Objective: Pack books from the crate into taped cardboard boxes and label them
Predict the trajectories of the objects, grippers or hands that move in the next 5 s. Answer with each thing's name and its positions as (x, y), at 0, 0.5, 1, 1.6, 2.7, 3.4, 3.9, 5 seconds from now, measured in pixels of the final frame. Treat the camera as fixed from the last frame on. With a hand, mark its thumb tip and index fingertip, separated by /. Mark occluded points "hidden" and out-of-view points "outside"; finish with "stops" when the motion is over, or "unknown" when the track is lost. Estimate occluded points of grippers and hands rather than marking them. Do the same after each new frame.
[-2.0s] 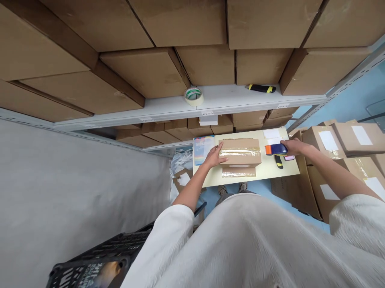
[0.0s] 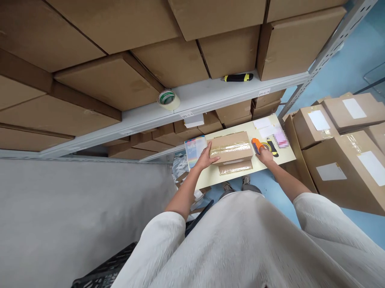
small cardboard box: (232, 150) (231, 149) (230, 150) (225, 148) (225, 150) (224, 148) (224, 146) (227, 150)
left hand: (220, 158)/(211, 142) (223, 146)/(209, 137) (214, 146)/(211, 138) (207, 149)/(202, 141) (194, 140)/(192, 137) (206, 149)/(212, 142) (214, 160)/(211, 148) (218, 170)/(207, 148)
right hand: (256, 155)/(259, 151) (234, 142)/(244, 128) (238, 142)/(243, 131) (244, 142)/(244, 138) (248, 132)/(247, 130) (241, 137)/(239, 135) (237, 142)/(240, 139) (241, 157)/(232, 132)

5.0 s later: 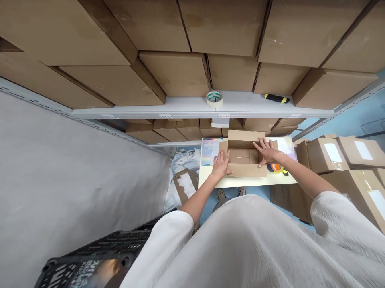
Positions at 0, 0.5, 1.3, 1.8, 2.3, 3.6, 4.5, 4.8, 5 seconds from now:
colorful book: (210, 151) (213, 151) (213, 151) (209, 152) (213, 137) (246, 154) (246, 154) hidden hidden
left hand: (234, 173)/(228, 151) (205, 151)/(205, 146) (210, 158)/(205, 157) (209, 157)/(203, 156) (204, 151)/(196, 146) (232, 138)/(234, 138) (227, 167)/(229, 156) (231, 156)/(228, 152) (230, 154)/(225, 144)
right hand: (258, 167)/(254, 142) (259, 166)/(254, 142) (259, 166)/(254, 143) (260, 166)/(254, 143) (259, 166)/(254, 142) (269, 149)/(265, 136) (261, 149)/(264, 136) (266, 148)/(262, 143) (263, 148)/(261, 144)

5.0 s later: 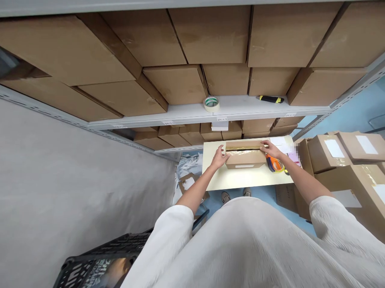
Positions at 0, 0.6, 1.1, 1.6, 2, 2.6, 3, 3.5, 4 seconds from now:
small cardboard box: (245, 154) (239, 156) stops
orange and blue tape dispenser: (274, 163) (274, 163) (274, 163) (273, 161) (272, 150) (246, 146) stops
left hand: (230, 155)/(224, 146) (222, 157)/(223, 149) (230, 164)/(228, 154) (232, 162)/(231, 152) (232, 162)/(231, 152) (232, 162)/(231, 152) (232, 163)/(231, 152) (231, 150)/(234, 150) (236, 150)/(236, 152)
right hand: (261, 147)/(260, 143) (253, 149)/(253, 145) (262, 150)/(261, 146) (270, 168)/(273, 166) (273, 156)/(276, 157) (251, 143)/(249, 143) (254, 156)/(252, 146) stops

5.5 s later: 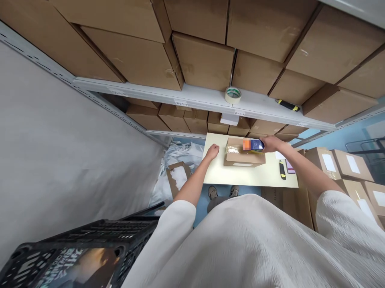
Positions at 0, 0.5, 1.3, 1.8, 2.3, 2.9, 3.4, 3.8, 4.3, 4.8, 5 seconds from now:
orange and blue tape dispenser: (253, 145) (253, 145) (253, 145) (257, 147) (282, 151) (269, 150) (281, 147) (279, 119) (258, 102) stops
left hand: (218, 147)/(218, 149) (225, 151)/(221, 151) (237, 155)/(234, 140) (238, 156)/(234, 139) (238, 156)/(234, 140) (237, 155)/(236, 142) (237, 156)/(235, 142) (237, 157)/(236, 143) (237, 157)/(236, 143) (236, 157)/(236, 144) (236, 157)/(238, 146)
right hand: (260, 152)/(260, 145) (259, 152)/(260, 145) (258, 152)/(258, 143) (264, 152)/(262, 146) (290, 156)/(287, 152) (275, 153)/(272, 148) (281, 151)/(285, 149) (286, 122)/(283, 120) (261, 107)/(261, 101) (275, 121)/(275, 111) (286, 142)/(284, 137)

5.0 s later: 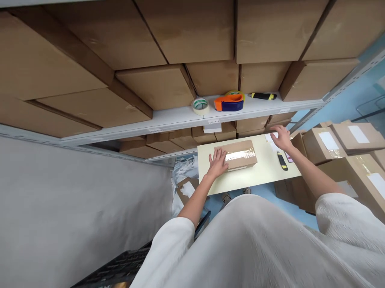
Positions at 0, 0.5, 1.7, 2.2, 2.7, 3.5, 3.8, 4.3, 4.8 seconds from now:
black and yellow utility knife: (282, 161) (282, 157) (258, 103) (259, 102) stops
left hand: (227, 164)/(226, 152) (247, 161)/(244, 149) (249, 163)/(247, 151) (248, 163)/(247, 151) (247, 163)/(247, 152) (272, 164)/(277, 161) (275, 156)/(277, 153) (277, 153)/(276, 146) (275, 157)/(274, 148)
right hand: (272, 134)/(270, 129) (283, 161)/(283, 160) (263, 106)/(260, 101) (263, 108)/(259, 104) (277, 147)/(274, 146) (273, 150)/(272, 147) (280, 143)/(278, 140) (284, 141)/(280, 138) (284, 143)/(280, 139)

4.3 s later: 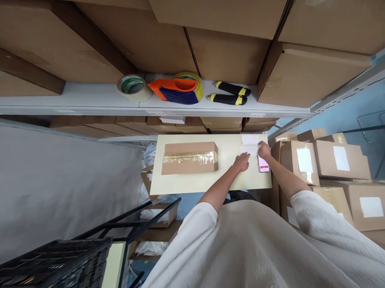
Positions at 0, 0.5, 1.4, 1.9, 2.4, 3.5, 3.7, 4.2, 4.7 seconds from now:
white label: (250, 150) (249, 151) (252, 150) (252, 150) (252, 151) (241, 147) (240, 146) (235, 142) (238, 144)
left hand: (248, 163)/(250, 155) (245, 167)/(248, 155) (246, 148)/(246, 147) (244, 147)/(245, 147) (243, 148)/(246, 145) (235, 145)/(235, 142) (231, 143)/(232, 141) (227, 139)/(228, 136) (231, 140)/(233, 137)
right hand: (260, 150)/(258, 145) (260, 152)/(258, 146) (249, 147)/(247, 141) (248, 147)/(246, 141) (246, 147)/(245, 142) (254, 147)/(251, 147) (256, 146)/(251, 147) (260, 152)/(253, 150) (258, 151)/(254, 151)

